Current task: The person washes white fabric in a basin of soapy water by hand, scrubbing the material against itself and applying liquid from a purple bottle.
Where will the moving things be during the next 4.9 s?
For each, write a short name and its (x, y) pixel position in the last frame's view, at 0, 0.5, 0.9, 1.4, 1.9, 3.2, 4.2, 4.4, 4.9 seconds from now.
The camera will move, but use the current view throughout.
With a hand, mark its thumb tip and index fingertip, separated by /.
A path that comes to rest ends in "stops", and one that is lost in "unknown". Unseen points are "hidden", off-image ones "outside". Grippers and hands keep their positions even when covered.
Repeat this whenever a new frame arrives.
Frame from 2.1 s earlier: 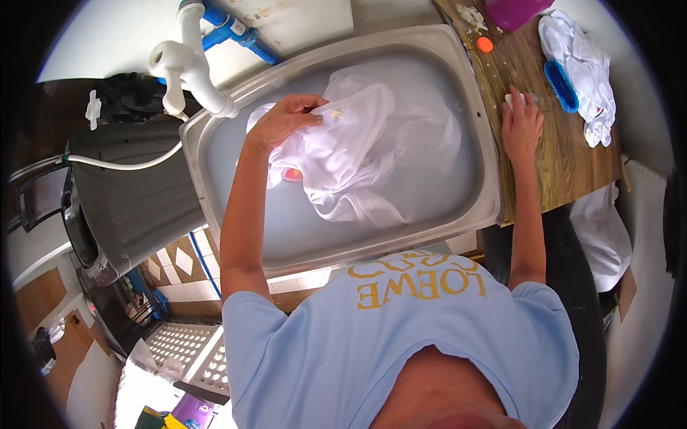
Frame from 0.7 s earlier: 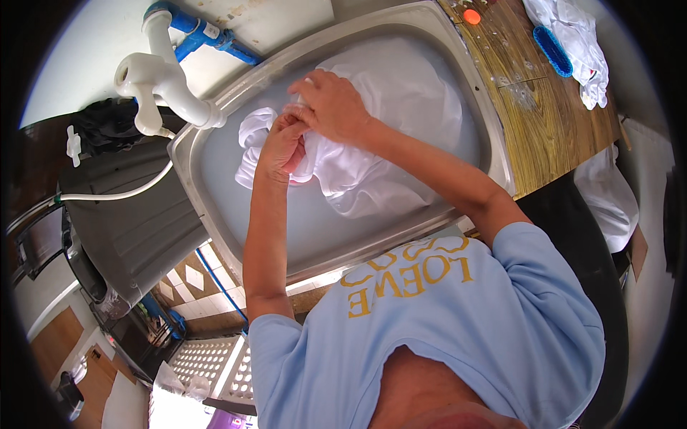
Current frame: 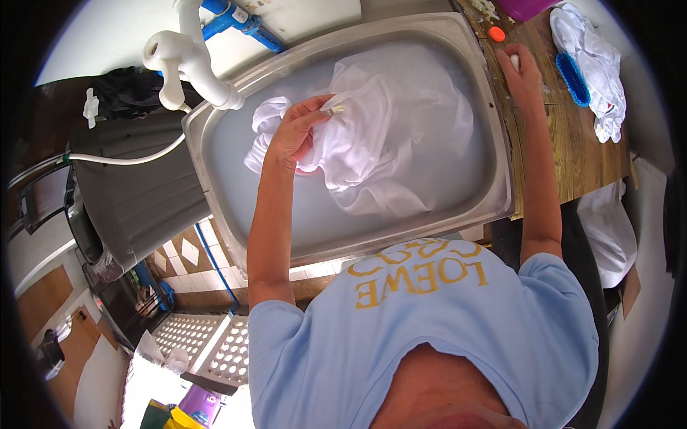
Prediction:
wet white shirt: (349, 139) (349, 152) (345, 147) (349, 139) (363, 130) (346, 162) (338, 138) (346, 159) (343, 139)
white soap bar: (515, 63) (525, 86) stops
small pale scrap of tape: (337, 108) (344, 114) (361, 99) (393, 83) (487, 34) hidden hidden hidden hidden
left hand: (330, 116)/(340, 99) (339, 121)/(343, 99) (333, 127)/(341, 98) (333, 121)/(339, 112) (332, 109)/(334, 100) (353, 83)/(352, 79) (384, 83)/(377, 94) (338, 73)/(332, 91) (383, 78)/(373, 88)
right hand: (497, 55)/(503, 48) (357, 116)/(347, 101) (370, 102)/(367, 99) (402, 87)/(398, 83) (497, 40)/(495, 32) (354, 73)/(337, 86) (385, 72)/(372, 94) (375, 72)/(370, 95) (386, 72)/(378, 92)

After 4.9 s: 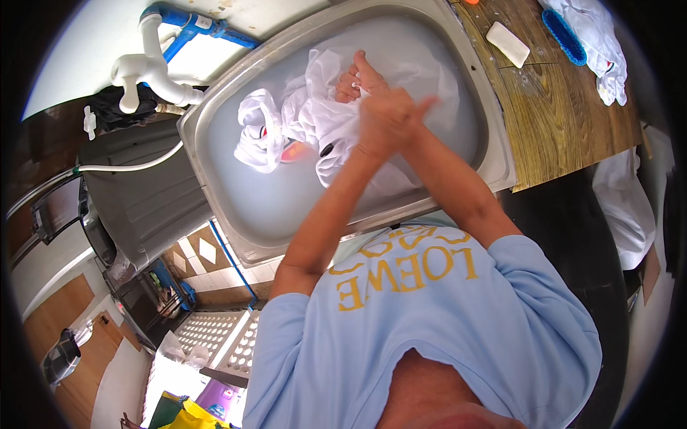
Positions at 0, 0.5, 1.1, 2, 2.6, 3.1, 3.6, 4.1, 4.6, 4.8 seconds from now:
wet white shirt: (322, 123) (332, 140) (334, 121) (324, 117) (333, 139) (327, 115) (328, 121) (323, 120) stops
left hand: (353, 58)/(346, 70) (348, 66)/(343, 72) (303, 72)/(288, 89) (414, 82)/(404, 85) (336, 52)/(329, 69) (379, 75)/(375, 81) (252, 74)/(278, 96) (259, 64)/(275, 86) (271, 71)/(279, 80) (281, 65)/(287, 68)
right hand: (355, 52)/(349, 73) (342, 53)/(324, 70) (375, 24)/(360, 49) (352, 53)/(347, 77) (332, 55)/(319, 67) (356, 70)/(352, 83) (343, 68)/(340, 62) (346, 77)/(347, 83) (358, 50)/(363, 56) (356, 54)/(359, 60)

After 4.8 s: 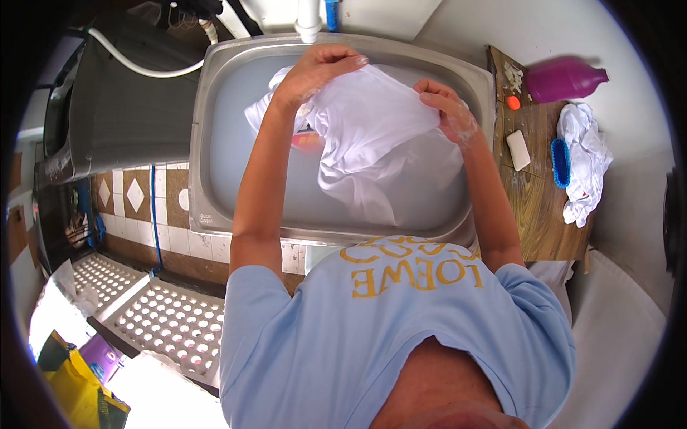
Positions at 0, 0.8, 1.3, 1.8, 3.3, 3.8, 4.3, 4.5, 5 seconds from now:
wet white shirt: (360, 129) (356, 139) (358, 149) (334, 135) (353, 137) (360, 136) (358, 134) (356, 130) (342, 121)
white soap bar: (518, 150) (518, 150) (518, 150) (518, 150) (518, 150) (513, 142) (452, 105) (426, 105) (432, 101)
left hand: (363, 63)/(363, 68) (392, 69)/(396, 68) (372, 124)/(363, 100) (298, 187)/(293, 173) (376, 129)/(384, 117) (374, 121)/(385, 110) (376, 123)/(388, 113) (380, 121)/(391, 115) (384, 125)/(395, 120)
right hand: (421, 96)/(418, 102) (401, 102)/(390, 103) (372, 93)/(360, 111) (364, 129)/(356, 131) (409, 120)/(409, 114) (510, 146)/(521, 131) (455, 102)/(447, 86) (426, 90)/(419, 86) (371, 102)/(378, 87)

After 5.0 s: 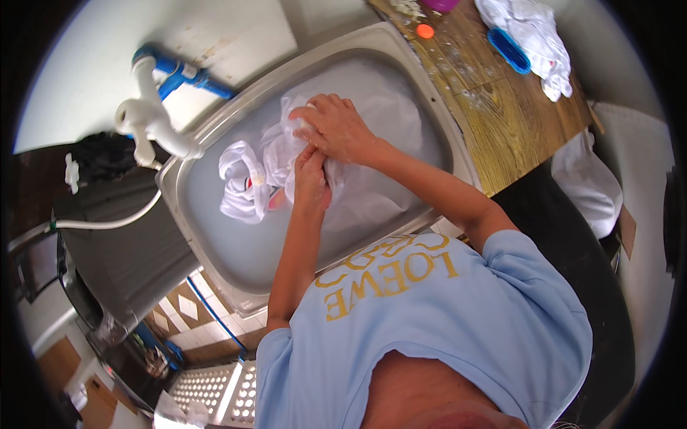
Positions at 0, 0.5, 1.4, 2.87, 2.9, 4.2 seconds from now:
wet white shirt: (290, 166) (294, 159) (311, 171) (306, 158) (302, 157) (315, 161)
white soap bar: (355, 88) (356, 81) (464, 66) stops
left hand: (325, 144)/(332, 132) (326, 144)/(332, 128) (298, 143)/(301, 137) (330, 103)/(323, 110) (333, 101)/(327, 107) (344, 94)/(345, 91)
right hand: (301, 134)/(297, 116) (344, 98)/(332, 93) (318, 117)/(321, 128) (333, 100)/(321, 108) (337, 100)/(327, 109) (334, 92)/(325, 104)

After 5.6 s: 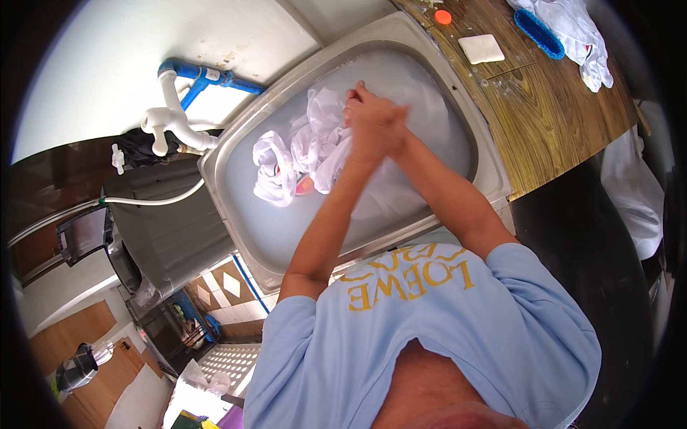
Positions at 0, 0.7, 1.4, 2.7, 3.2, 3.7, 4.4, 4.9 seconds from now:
wet white shirt: (322, 148) (322, 150) (327, 152) (339, 163) (327, 156) (345, 164) (340, 161) (377, 133)
left hand: (367, 99)/(364, 101) (360, 94)/(358, 96) (360, 93)/(356, 102) (360, 101)/(359, 97) (363, 99)/(361, 90) (361, 97)/(359, 88) (341, 89)/(325, 113) (413, 66)/(384, 70)
right hand: (365, 82)/(354, 95) (338, 106)/(338, 114) (365, 92)/(355, 108) (361, 92)/(353, 105) (363, 91)/(353, 104) (359, 93)/(352, 104) (364, 83)/(357, 103) (431, 98)/(432, 87)

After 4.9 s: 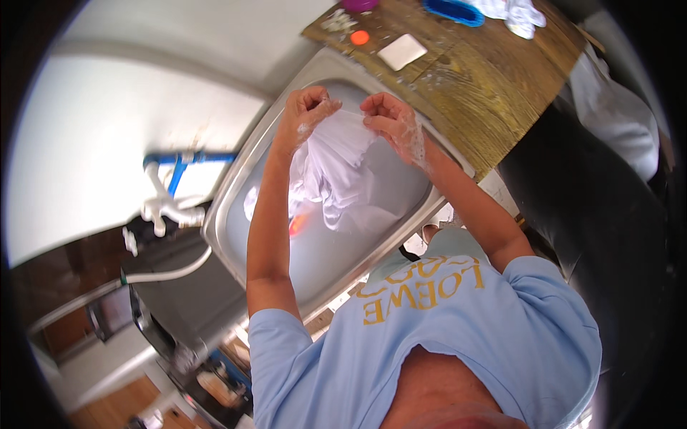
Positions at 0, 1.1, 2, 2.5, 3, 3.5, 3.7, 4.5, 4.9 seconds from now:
wet white shirt: (331, 169) (364, 147) (359, 145) (361, 147) (361, 147) (363, 148) (348, 149) (340, 185) (312, 182)
left hand: (339, 100)/(318, 113) (409, 84)/(411, 82) (406, 81)/(406, 76) (408, 84)/(407, 77) (408, 84)/(412, 76) (396, 88)/(392, 78) (364, 100)/(355, 94) (332, 144)/(323, 136) (340, 110)/(338, 118)
right hand: (367, 120)/(366, 109) (427, 108)/(425, 106) (426, 103)/(423, 103) (427, 103)/(428, 102) (426, 103)/(424, 103) (425, 101)/(427, 95) (397, 101)/(401, 94) (345, 127)/(351, 121) (330, 110)/(326, 112)

